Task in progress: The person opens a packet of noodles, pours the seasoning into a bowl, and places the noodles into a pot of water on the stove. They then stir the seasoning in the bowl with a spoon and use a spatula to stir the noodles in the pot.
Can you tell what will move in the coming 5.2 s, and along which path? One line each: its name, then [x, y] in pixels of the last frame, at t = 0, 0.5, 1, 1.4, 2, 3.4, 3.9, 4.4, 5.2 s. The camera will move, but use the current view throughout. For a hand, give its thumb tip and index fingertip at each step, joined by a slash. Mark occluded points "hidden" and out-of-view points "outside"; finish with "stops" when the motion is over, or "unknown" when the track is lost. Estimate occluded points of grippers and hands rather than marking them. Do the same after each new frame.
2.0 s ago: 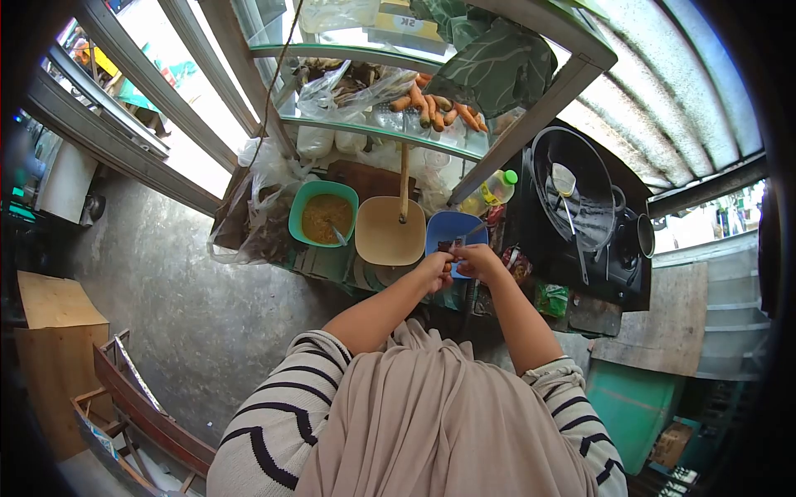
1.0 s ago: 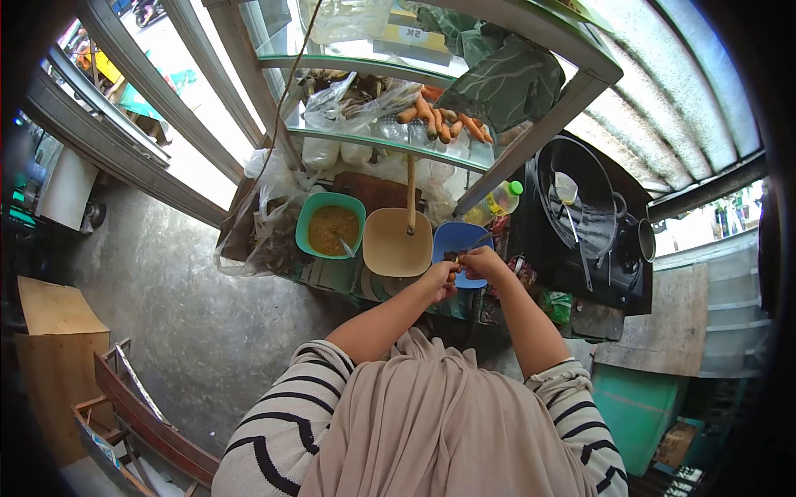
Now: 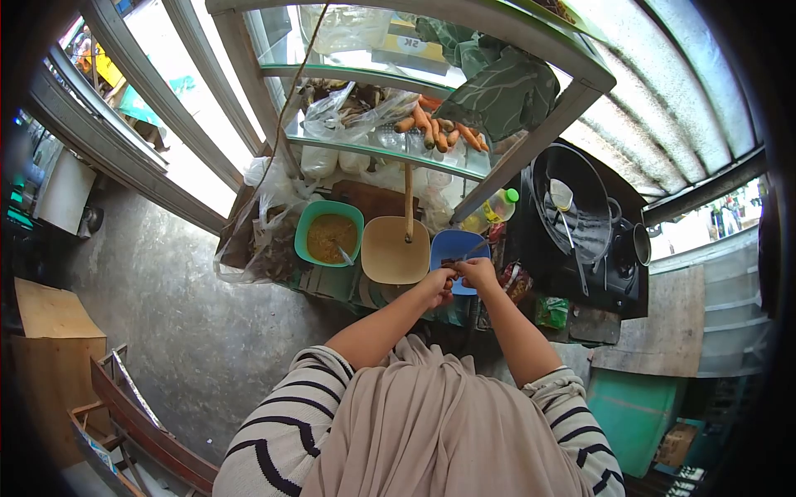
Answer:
small orange sauce sachet: [453, 267] [449, 271] [450, 265] [454, 271] hidden hidden hidden hidden [247, 235]
left hand: [455, 271]/[453, 276] [449, 272]/[456, 275] [453, 271]/[454, 276] [451, 270]/[455, 279] [378, 289]/[373, 303] [346, 288]/[342, 300] [345, 298]/[346, 304] [336, 288]/[343, 293] [252, 244]/[251, 251]
right hand: [457, 264]/[457, 271] [452, 269]/[450, 272] [453, 263]/[453, 272] [453, 264]/[452, 270] [460, 258]/[463, 258] [462, 265]/[463, 271] [472, 272]/[474, 269] [465, 266]/[467, 265] [295, 279]/[299, 278]

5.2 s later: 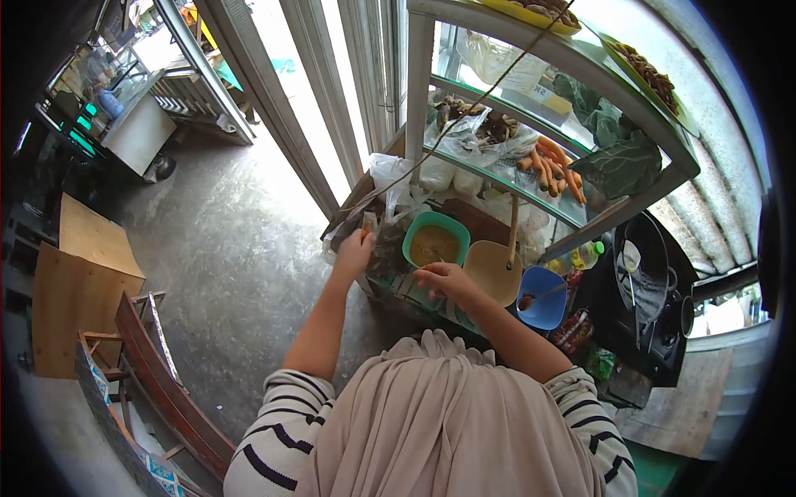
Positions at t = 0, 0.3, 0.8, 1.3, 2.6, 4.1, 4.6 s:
red instant noodle packet: [572, 332] [572, 332] [572, 332] [572, 332] [572, 332] [572, 344] [577, 351]
left hand: [373, 234]/[367, 240] [372, 221]/[363, 223] [387, 229]/[376, 221] [422, 205]/[420, 199] [583, 317]/[573, 315] [587, 348]/[580, 338] [586, 350]/[584, 347]
right hand: [420, 276]/[418, 276] [501, 290]/[486, 295] [570, 351]/[562, 350] [583, 335]/[572, 334] [631, 353]/[628, 356] [587, 359]/[594, 348] [592, 362]/[592, 354]

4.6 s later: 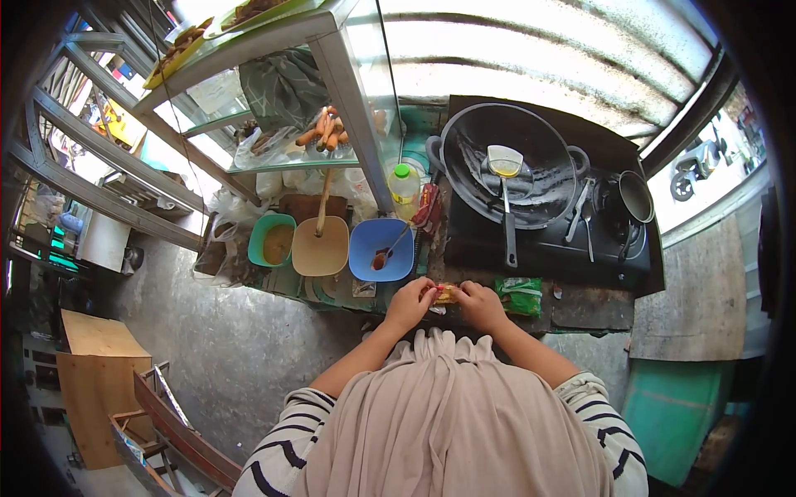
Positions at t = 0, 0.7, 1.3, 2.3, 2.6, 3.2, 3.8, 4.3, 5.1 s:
silver seasoning powder sachet: [363, 288] [363, 288] [363, 288] [373, 281] [335, 275] [281, 277] [272, 277] [265, 267] [278, 273]
red instant noodle packet: [444, 293] [444, 282] [460, 266] stops
left hand: [433, 290]/[432, 287] [431, 280]/[430, 272] [359, 295]/[344, 285] [349, 283]/[346, 276] [296, 276]/[297, 273] [235, 280]/[235, 273] [217, 283]/[219, 275] [213, 273]/[219, 269] [227, 272]/[230, 263]
right hand: [463, 302]/[456, 292] [456, 292]/[452, 276] [515, 278]/[516, 278] [366, 282]/[368, 275] [312, 274]/[317, 269] [242, 285]/[249, 279] [232, 277]/[239, 272] [221, 265]/[230, 262] [232, 273]/[236, 264]

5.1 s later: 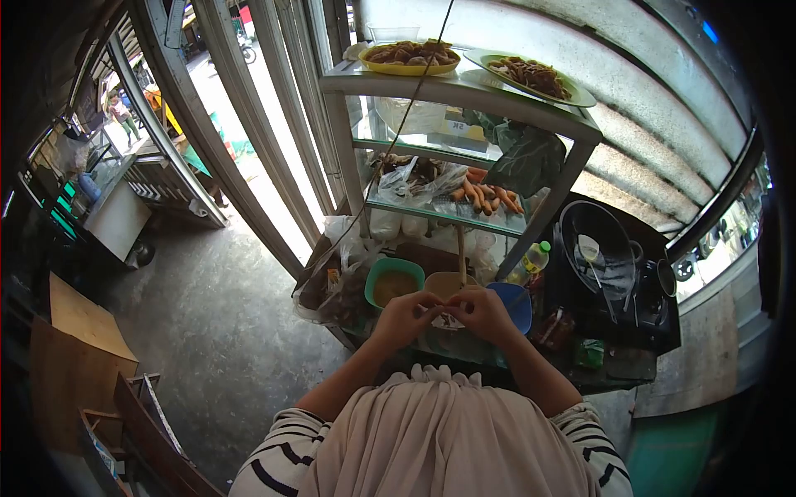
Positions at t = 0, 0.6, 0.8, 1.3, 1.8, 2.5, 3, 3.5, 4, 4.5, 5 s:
silver seasoning powder sachet: [446, 319] [427, 320] [424, 319] [429, 317] [433, 312] [434, 321] [443, 315] [445, 284] [492, 287] [498, 290] [508, 311]
left hand: [439, 311]/[438, 302] [419, 313]/[413, 309] [413, 313]/[408, 312] [420, 302]/[414, 300] [430, 299]/[426, 301] [429, 312]/[419, 307] [443, 298]/[448, 298] [443, 266]/[446, 275] [493, 276]/[488, 281] [496, 278]/[495, 285] [475, 296]/[474, 303]
right hand: [450, 312]/[451, 304] [430, 310]/[426, 308] [426, 314]/[420, 310] [430, 306]/[427, 301] [442, 308]/[436, 301] [443, 315]/[442, 311] [457, 315]/[455, 304] [457, 286]/[458, 275] [504, 289]/[505, 290] [512, 290]/[514, 291] [517, 310]/[515, 302]

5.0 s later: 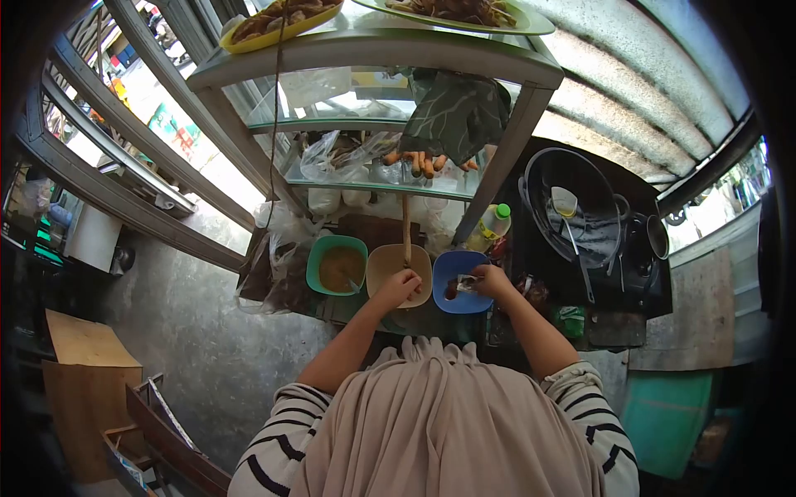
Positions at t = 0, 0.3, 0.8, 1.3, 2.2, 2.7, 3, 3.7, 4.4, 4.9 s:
left hand: [418, 276]/[419, 283] [377, 297]/[381, 301] [342, 309]/[347, 311] [329, 305]/[334, 307] [303, 305]/[309, 307] [301, 308]/[308, 310] [298, 312]/[304, 313] [303, 309]/[308, 311] [306, 309]/[312, 311] [309, 313]/[314, 315]

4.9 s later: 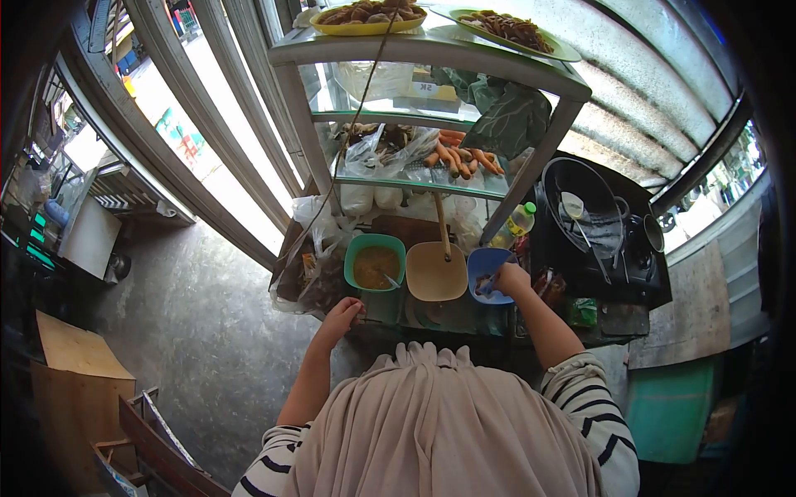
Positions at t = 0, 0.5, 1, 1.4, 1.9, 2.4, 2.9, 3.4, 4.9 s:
silver seasoning powder sachet: [489, 282] [503, 271] [496, 271] [509, 264] [512, 261] [509, 267] [499, 283] [433, 255] hidden
left hand: [358, 303]/[362, 306] [357, 308]/[360, 310] [356, 307]/[359, 309] [362, 304]/[365, 307] [359, 305]/[363, 306] [352, 309]/[355, 311] [361, 308]/[365, 310] [422, 297]/[425, 292] [471, 325]/[466, 308]
right hand: [501, 284]/[502, 280] [508, 272]/[512, 267] [505, 270]/[508, 265] [516, 273]/[520, 266] [517, 257]/[517, 261] [512, 280]/[505, 276] [508, 285]/[507, 283] [451, 258]/[450, 260] [582, 368]/[582, 358]

